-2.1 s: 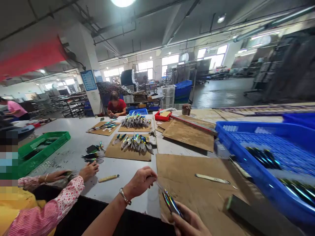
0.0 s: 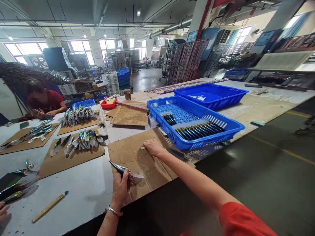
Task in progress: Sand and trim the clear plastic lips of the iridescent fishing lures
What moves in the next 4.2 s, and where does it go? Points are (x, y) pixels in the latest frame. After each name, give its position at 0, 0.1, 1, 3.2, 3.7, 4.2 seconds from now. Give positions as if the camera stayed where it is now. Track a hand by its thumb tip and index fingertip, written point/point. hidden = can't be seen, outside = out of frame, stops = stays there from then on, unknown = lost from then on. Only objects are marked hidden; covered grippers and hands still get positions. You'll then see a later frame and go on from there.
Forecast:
wooden-handled trimming knife: (144, 147) (144, 146) (150, 166) (145, 169) stops
right hand: (149, 146)/(146, 147) (148, 146)/(146, 147) (141, 171)/(141, 173) (138, 177)/(135, 178) stops

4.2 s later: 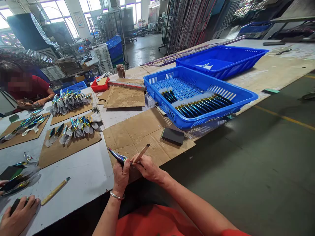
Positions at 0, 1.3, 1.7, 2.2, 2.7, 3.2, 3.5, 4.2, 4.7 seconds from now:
wooden-handled trimming knife: (141, 155) (138, 152) (141, 153) (153, 150) (152, 151) (147, 150) (143, 149) (143, 153) (145, 152)
right hand: (134, 164)/(131, 164) (132, 163)/(131, 164) (133, 163)/(131, 164) (141, 157)/(138, 158) (139, 158)/(137, 159) (136, 160)/(135, 161) stops

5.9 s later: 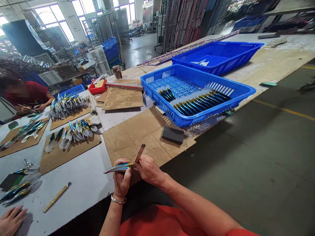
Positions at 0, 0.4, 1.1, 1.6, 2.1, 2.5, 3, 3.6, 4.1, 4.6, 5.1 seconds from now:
iridescent fishing lure with clear lip: (122, 168) (121, 168) (121, 167) (121, 168) (123, 166) (121, 168) (116, 166) (127, 176) (125, 159) (131, 159) (134, 162)
wooden-handled trimming knife: (139, 154) (139, 154) (144, 155) (136, 155) (142, 138) stops
dark sanding block: (173, 134) (173, 134) (173, 134) (173, 134) (173, 134) (173, 134) (173, 134) (173, 134) (168, 135) (147, 146) (148, 151)
left hand: (129, 167)/(127, 164) (129, 168)/(126, 164) (128, 166)/(126, 163) (128, 167)/(126, 164) (128, 165)/(127, 163) (128, 167)/(126, 164) (122, 165)/(121, 163) (128, 176)/(131, 169) (126, 162)/(125, 160) (130, 162)/(129, 157) (137, 166)/(132, 163)
right hand: (135, 163)/(135, 166) (135, 162)/(135, 166) (136, 164)/(134, 165) (133, 163)/(133, 166) (139, 152)/(140, 154) (134, 154)/(132, 154) (134, 163)/(134, 165) (156, 143)/(154, 144) (166, 140)/(167, 131) (147, 149)/(142, 140) (144, 152)/(144, 143)

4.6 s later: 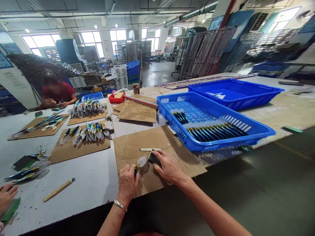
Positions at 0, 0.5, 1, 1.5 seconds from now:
left hand: (136, 172)/(136, 167) (142, 178)/(138, 174) stops

